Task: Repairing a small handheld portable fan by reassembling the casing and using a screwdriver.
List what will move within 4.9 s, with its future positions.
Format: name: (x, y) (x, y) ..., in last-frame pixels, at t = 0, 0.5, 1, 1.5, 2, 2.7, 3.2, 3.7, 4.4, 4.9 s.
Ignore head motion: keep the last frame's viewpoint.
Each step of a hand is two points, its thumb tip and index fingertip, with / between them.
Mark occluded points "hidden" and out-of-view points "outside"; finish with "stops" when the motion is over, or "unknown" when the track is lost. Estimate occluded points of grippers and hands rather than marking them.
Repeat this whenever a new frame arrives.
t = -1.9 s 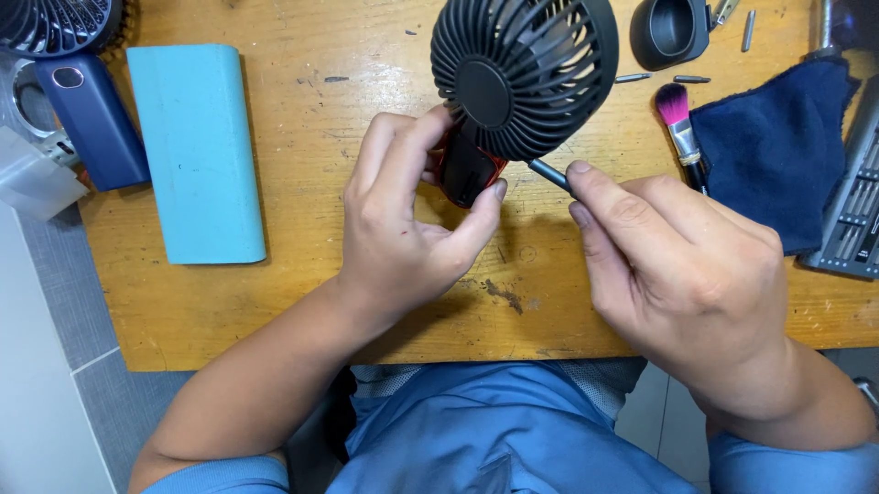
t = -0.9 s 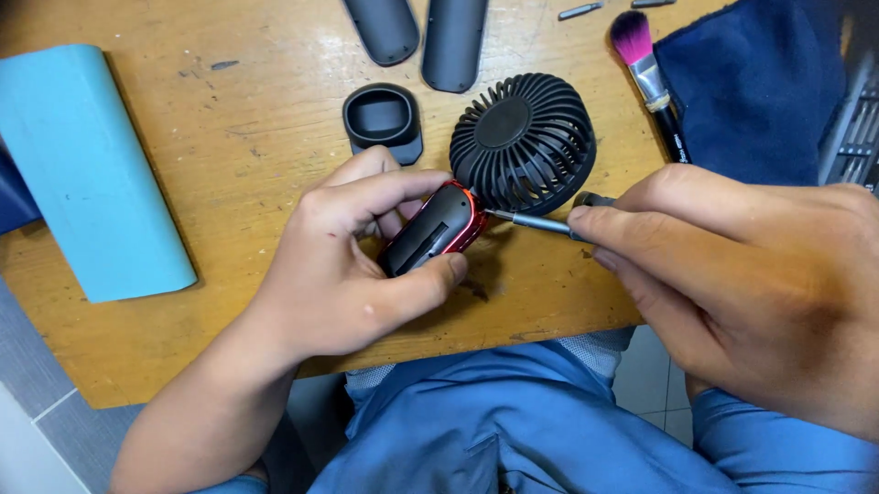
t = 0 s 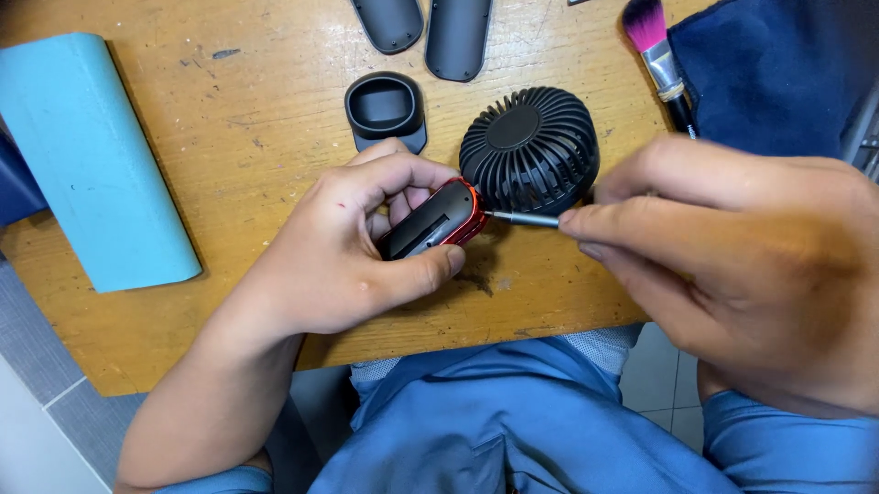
black handheld fan: (505, 170) (499, 141) (516, 167) (553, 194) (441, 59) (409, 54) (375, 46) (363, 45) (391, 56) (394, 55)
gray precision screwdriver: (563, 222) (658, 223) (703, 176) (683, 106) (743, 184) (826, 196) (793, 104) (732, 126) (688, 66) (675, 74)
red oval trim frame: hidden hidden hidden hidden (446, 192) (464, 199) (459, 182) (468, 164) (476, 189) (476, 196)
red oval trim frame: (439, 220) (435, 200) (450, 215) (478, 224) (410, 195) (431, 197) (424, 181) (425, 169) (438, 187) (432, 194)
left hand: (453, 264)/(461, 206) (442, 243)/(453, 185) (456, 258)/(473, 207) (477, 264)/(500, 221) (401, 188)/(470, 129) (440, 220)/(458, 110) (433, 211)/(426, 104) (439, 201)/(418, 96) (452, 227)/(438, 112) (443, 233)/(440, 119)
right hand: (606, 225)/(580, 191) (610, 208)/(600, 170) (642, 160)/(643, 121) (611, 126)/(605, 84) (814, 244)/(871, 153) (858, 216)/(872, 113) (783, 133)/(737, 48) (775, 137)/(757, 83) (782, 8)/(697, 18) outside/(687, 27)

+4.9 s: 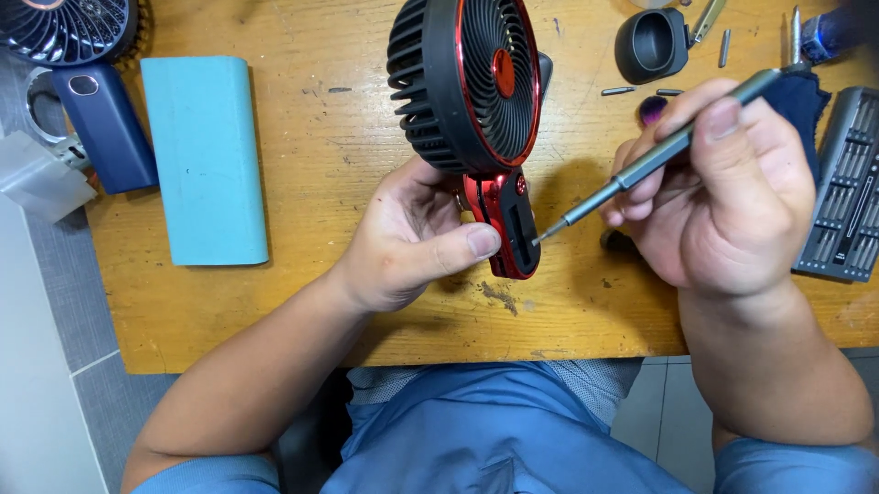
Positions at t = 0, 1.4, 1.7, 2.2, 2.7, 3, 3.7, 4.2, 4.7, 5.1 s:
black handheld fan: (472, 117) (410, 110) (414, 110) (441, 86) (520, 113) (534, 118) (527, 127) (602, 93) (608, 96) (652, 118)
gray precision screwdriver: (659, 154) (586, 209) (596, 192) (583, 145) (584, 203) (585, 198) (573, 203) (604, 190) (600, 192) (553, 259)
red oval trim frame: (514, 222) (495, 180) (514, 156) (543, 123) hidden hidden hidden (521, 151) stops
red oval trim frame: (481, 217) (462, 184) (462, 190) (440, 165) (500, 197) (506, 208) (513, 223) (549, 186) (548, 187) (551, 195)
small round red cap: (503, 73) (418, 69) (424, 69) (452, 25) hidden hidden hidden hidden hidden hidden
left hand: (484, 247)/(495, 164) (481, 209)/(459, 138) (482, 210)/(459, 135) (453, 181)/(478, 132) (511, 238)/(489, 146) (519, 246)/(487, 158) (483, 207)/(481, 185) (508, 217)/(507, 186) (509, 215)/(504, 188) (511, 234)/(496, 205)
right hand: (726, 108)/(667, 128) (520, 225)/(528, 195) (545, 200)/(549, 182) (571, 161)/(584, 137) (541, 234)/(522, 164) (545, 212)/(530, 175) (544, 207)/(528, 176) (564, 184)/(581, 138) (547, 200)/(568, 125) (547, 206)/(570, 152)

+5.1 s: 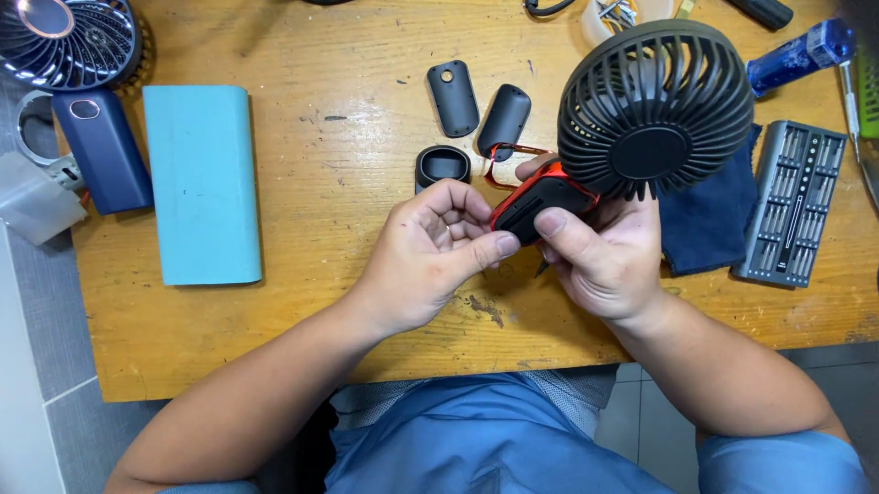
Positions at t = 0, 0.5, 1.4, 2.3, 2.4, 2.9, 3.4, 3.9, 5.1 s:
black handheld fan: (629, 134) (642, 140) (601, 109) (434, 132) (411, 119) (367, 121) (339, 140) (339, 143) (366, 130)
gray precision screwdriver: (547, 261) (542, 265) (563, 277) (631, 188) (673, 193) (593, 266) (597, 257) (604, 253) (604, 273)
red oval trim frame: (541, 203) (543, 206) (554, 198) (481, 190) (465, 171) (432, 147) (421, 149) (425, 148) (442, 154)
small round red cap: hidden hidden hidden hidden hidden hidden hidden (300, 151) (322, 117)
left hand: (504, 241)/(489, 214) (507, 242)/(489, 220) (483, 228)/(496, 208) (459, 198)/(497, 162) (437, 182)/(481, 141) (409, 162)/(441, 126) (414, 167)/(438, 155) (416, 168)/(431, 158) (445, 189)/(454, 173)
right hand: (541, 212)/(559, 164) (543, 223)/(556, 176) (576, 186)/(530, 177) (662, 147)/(627, 187) (746, 190)/(665, 163) (581, 307)/(599, 256) (588, 276)/(599, 234) (592, 277)/(605, 233) (586, 301)/(603, 259)

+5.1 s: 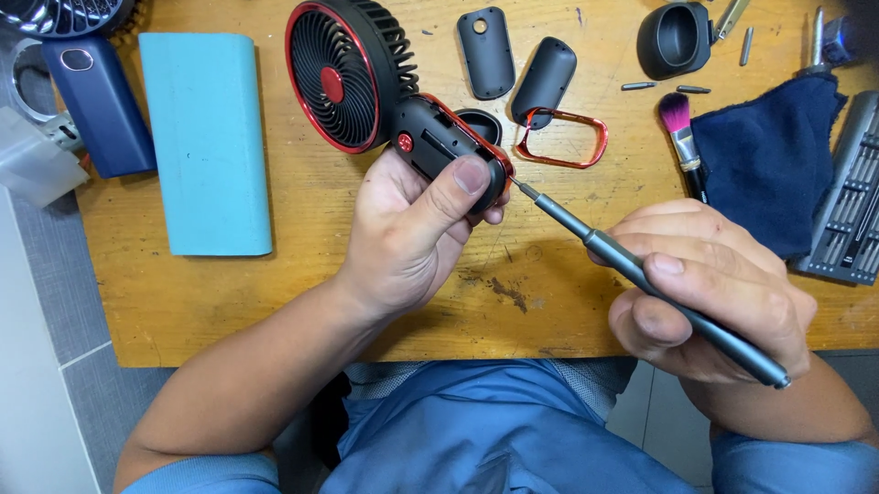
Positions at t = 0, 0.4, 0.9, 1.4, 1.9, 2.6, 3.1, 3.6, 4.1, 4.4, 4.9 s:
black handheld fan: (382, 102) (382, 98) (373, 101) (338, 147) (366, 142) (433, 168) (418, 168) (436, 143) (443, 125) (503, 130) (527, 140)
gray precision screwdriver: (648, 281) (662, 295) (655, 299) (677, 319) (710, 304) (603, 247) (613, 236) (578, 229) (631, 147) (693, 177) (670, 174)
red oval trim frame: (470, 133) (477, 130) (470, 127) (477, 173) (499, 169) (544, 209) (541, 201) (530, 188) (598, 122) (621, 133) (621, 133)
small round red cap: (331, 85) (328, 81) (321, 92) (301, 186) (336, 176) (411, 196) (386, 201) hidden hidden hidden hidden
left hand: (472, 176)/(482, 155) (483, 199)/(486, 161) (487, 203)/(483, 155) (523, 246)/(471, 156) (537, 231)/(500, 174) (544, 283)/(542, 246) (543, 282)/(547, 242) (526, 232)/(526, 143) (497, 221)/(511, 155) (495, 227)/(532, 165) (509, 220)/(543, 195)
right hand: (625, 310)/(649, 265) (647, 322)/(680, 278) (642, 326)/(677, 287) (635, 330)/(697, 306) (699, 313)/(698, 280) (577, 244)/(561, 222) (575, 236)/(564, 221) (554, 240)/(553, 219) (608, 150)/(622, 153) (641, 168)/(629, 188) (609, 184)/(628, 102)

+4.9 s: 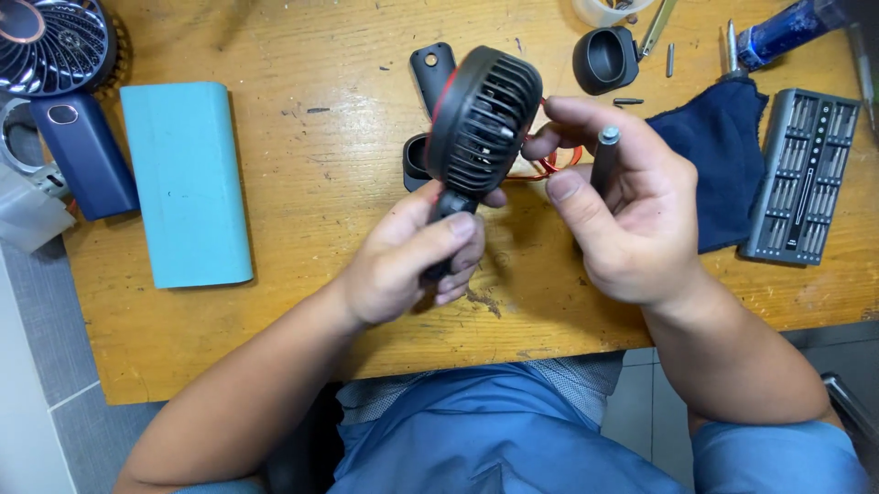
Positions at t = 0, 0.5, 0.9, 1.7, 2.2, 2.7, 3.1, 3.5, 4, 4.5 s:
black handheld fan: (474, 148) (483, 173) (470, 156) (473, 199) (454, 190) (454, 189) (459, 189) (472, 200) (483, 214) (469, 220)
gray precision screwdriver: (603, 167) (564, 224) (631, 187) (603, 169) (652, 223) (640, 223) (641, 231) (644, 225) (683, 187) (678, 172)
small round red cap: hidden hidden (478, 153) (480, 196) (457, 175) (459, 179) (466, 183) (434, 193) hidden hidden
left hand: (463, 222)/(497, 198) (442, 211)/(488, 247) (475, 232)/(457, 158) (474, 222)/(474, 158) (440, 196)/(457, 160) (446, 204)/(446, 144) (452, 206)/(453, 150) (489, 243)/(478, 157) (443, 167)/(519, 201) (469, 197)/(535, 224)
right hand: (551, 182)/(556, 106) (520, 214)/(522, 174) (585, 201)/(589, 99) (557, 198)/(546, 159) (666, 262)/(654, 200) (636, 249)/(635, 193) (612, 243)/(618, 197) (660, 234)/(642, 204) (753, 227)/(723, 163) (695, 184)/(683, 133)

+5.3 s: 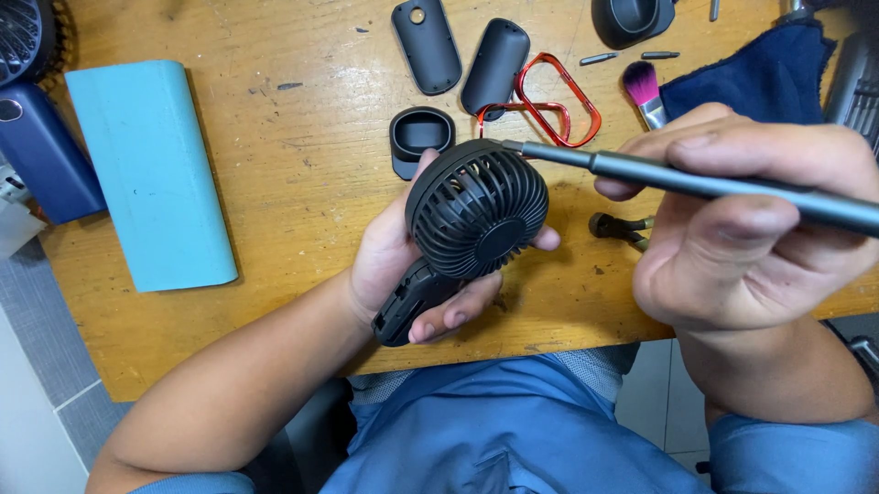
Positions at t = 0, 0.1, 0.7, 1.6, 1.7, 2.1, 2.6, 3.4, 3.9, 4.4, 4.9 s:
black handheld fan: (464, 228) (461, 240) (470, 253) (434, 190) (438, 172) (479, 135) (473, 141) (475, 122) (463, 125) (500, 129) (512, 136)
gray precision screwdriver: (687, 181) (693, 220) (697, 284) (564, 227) (549, 233) (569, 197) (567, 195) (572, 189) (561, 200) (564, 197) (570, 204)
left hand: (422, 150)/(535, 186) (400, 156)/(531, 190) (406, 217)/(520, 263) (433, 264)/(402, 102) (446, 259)/(392, 99) (483, 243)/(479, 174) (481, 244)/(487, 186) (479, 253)/(485, 163) (481, 257)/(496, 181) (487, 276)/(489, 164) (492, 287)/(504, 186)
right hand: (744, 225)/(720, 141) (759, 285)/(735, 198) (753, 381)/(717, 266) (500, 292)/(503, 229) (486, 303)/(529, 253) (497, 256)/(556, 227) (492, 263)/(553, 231) (523, 259)/(561, 224) (513, 265)/(553, 235) (524, 269)/(522, 208) (527, 282)/(554, 235)

